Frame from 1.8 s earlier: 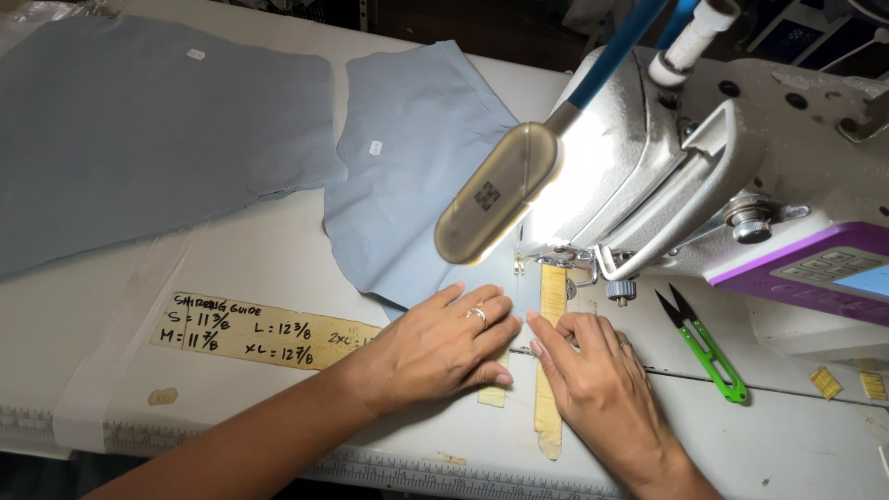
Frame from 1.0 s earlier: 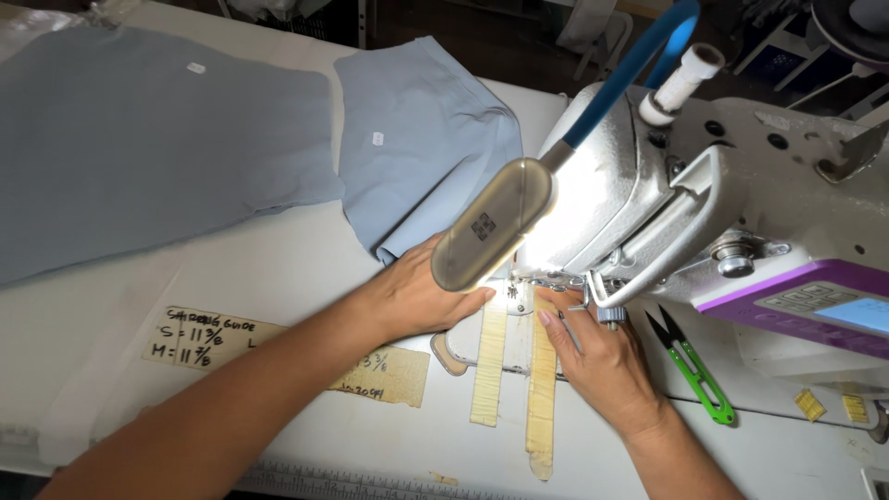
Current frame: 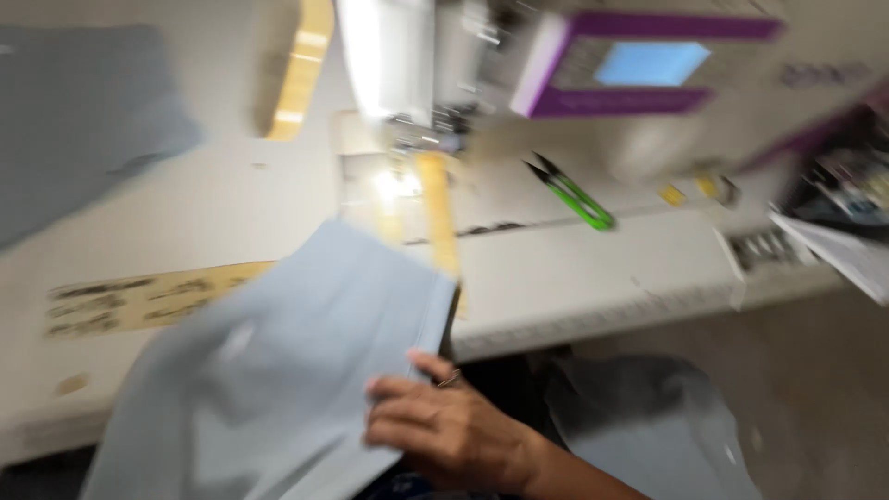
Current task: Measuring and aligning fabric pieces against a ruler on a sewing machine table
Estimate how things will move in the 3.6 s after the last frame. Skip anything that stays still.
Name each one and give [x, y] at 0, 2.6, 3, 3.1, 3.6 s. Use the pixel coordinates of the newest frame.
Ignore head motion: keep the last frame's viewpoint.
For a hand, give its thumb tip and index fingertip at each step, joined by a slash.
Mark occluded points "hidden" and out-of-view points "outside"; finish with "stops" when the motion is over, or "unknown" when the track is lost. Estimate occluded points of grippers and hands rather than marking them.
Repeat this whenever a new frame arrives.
light blue fabric piece: [69, 118] outside [54, 303] [40, 323] outside

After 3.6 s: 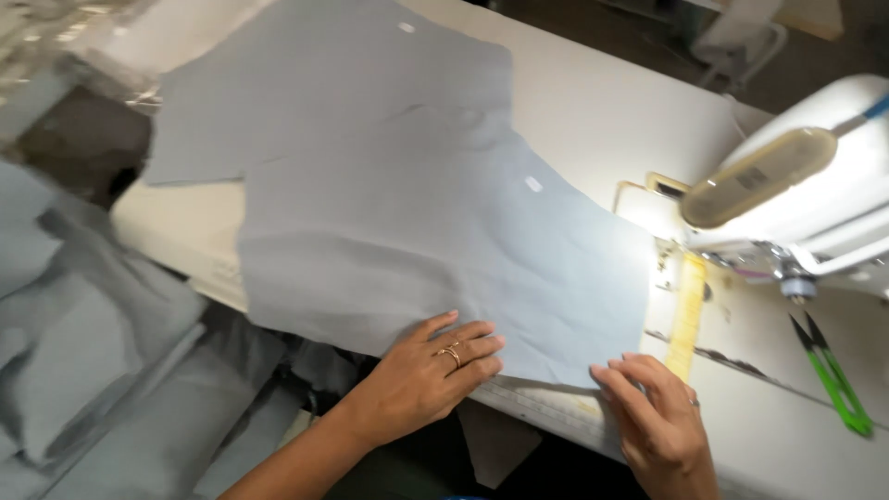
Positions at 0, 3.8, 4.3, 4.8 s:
light blue fabric piece: [438, 257] [419, 206] [423, 233] [432, 282]
right hand: [612, 391]/[607, 367] outside unknown

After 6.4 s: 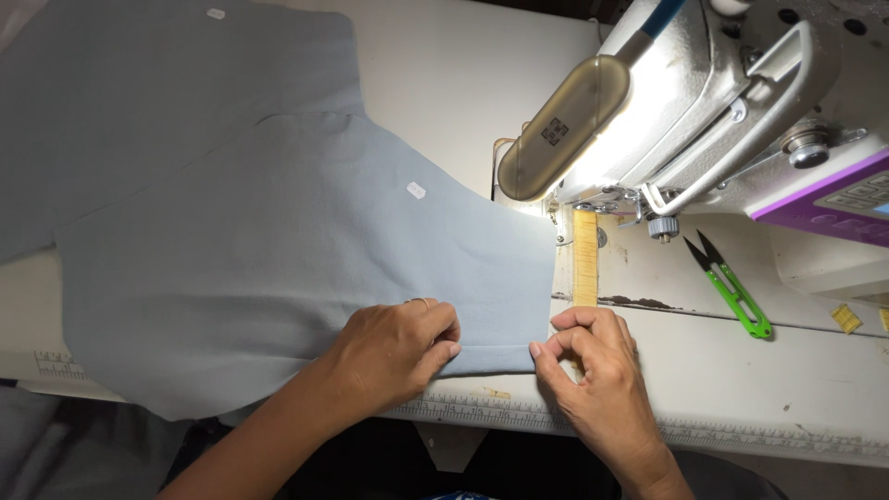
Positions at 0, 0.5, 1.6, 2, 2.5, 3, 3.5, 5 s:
light blue fabric piece: [306, 257] [301, 258] [412, 376] [419, 374] [419, 366] [417, 358] [419, 358] [425, 337]
left hand: [453, 347]/[442, 345] [454, 348]/[442, 339] [561, 397]/[558, 351] [560, 398]/[557, 350] [561, 370]/[554, 322] [558, 369]/[554, 323] [559, 370]/[555, 323] [561, 310]/[553, 279]
right hand: [535, 351]/[547, 357] [532, 351]/[549, 355] [548, 294]/[554, 299] [611, 334]/[575, 300] [605, 340]/[562, 287] [558, 272]/[554, 271] [553, 273]/[555, 275] [612, 277]/[566, 234]

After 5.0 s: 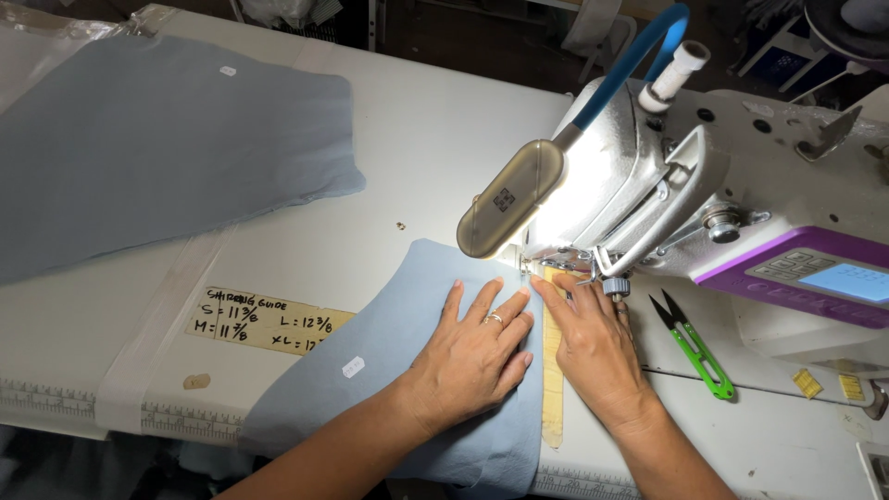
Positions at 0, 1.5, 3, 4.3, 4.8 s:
light blue fabric piece: [396, 375] [391, 360] [409, 391] [399, 378] [401, 373]
left hand: [527, 354]/[520, 324] [511, 351]/[519, 323] outside outside/[514, 465] [485, 482]/[509, 458]
right hand: [580, 326]/[537, 282] [571, 342]/[529, 305] outside/[522, 465] outside/[527, 470] outside/[509, 466]

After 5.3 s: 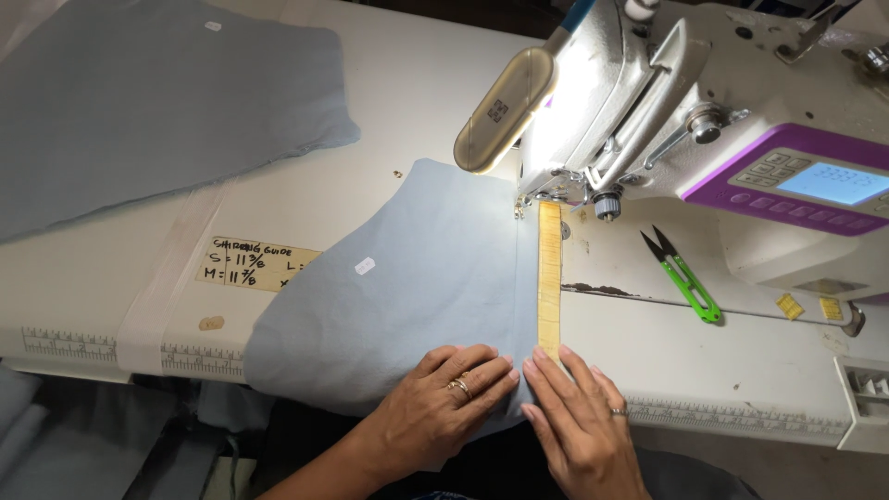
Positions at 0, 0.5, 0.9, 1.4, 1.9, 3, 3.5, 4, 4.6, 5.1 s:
light blue fabric piece: [410, 299] [410, 297] [407, 292] [411, 299] [412, 296] [399, 269] [418, 248] [414, 256] [415, 269] [424, 265]
left hand: [491, 399]/[516, 375] [486, 395]/[516, 375] [486, 392]/[516, 371] [488, 391]/[519, 373] [489, 391]/[519, 372] [506, 332]/[520, 303] [511, 272]/[523, 249] [510, 262]/[517, 241] [531, 400]/[552, 382] [564, 420]/[578, 409]
right hand: [529, 406]/[529, 365] [536, 267]/[525, 238] [529, 403]/[526, 379] [525, 395]/[529, 389] [532, 396]/[533, 380] [531, 340]/[537, 309] [533, 282]/[536, 257] [474, 436]/[514, 380] [542, 426]/[544, 421] [586, 435]/[584, 428]

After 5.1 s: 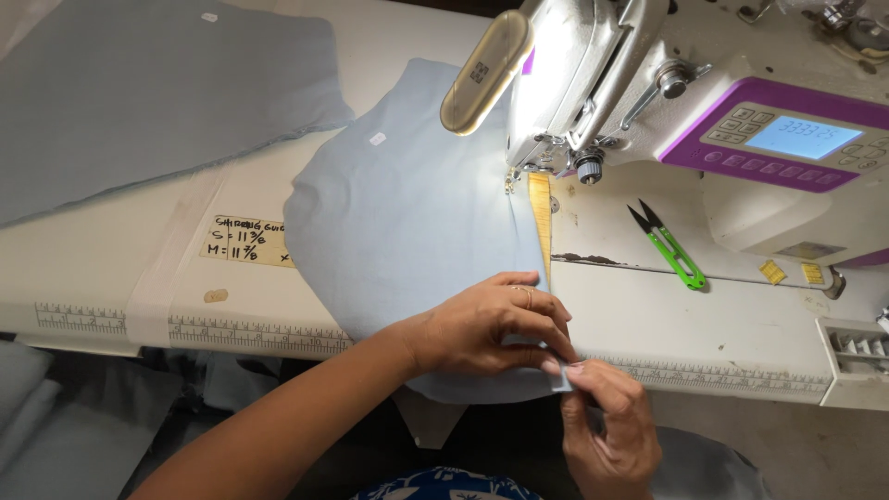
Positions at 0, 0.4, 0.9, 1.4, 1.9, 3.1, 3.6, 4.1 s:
light blue fabric piece: [417, 229] [413, 233] [411, 230] [432, 257] [424, 253] [434, 261] stops
left hand: [554, 368]/[567, 359] [568, 360]/[565, 353] [566, 355]/[557, 345] [539, 438]/[553, 444] [508, 394]/[520, 403] [520, 396]/[506, 375] unknown
right hand: [575, 382]/[573, 374] [583, 374]/[582, 361] [576, 360]/[570, 359] [578, 386]/[577, 378] [540, 406]/[545, 397] unknown

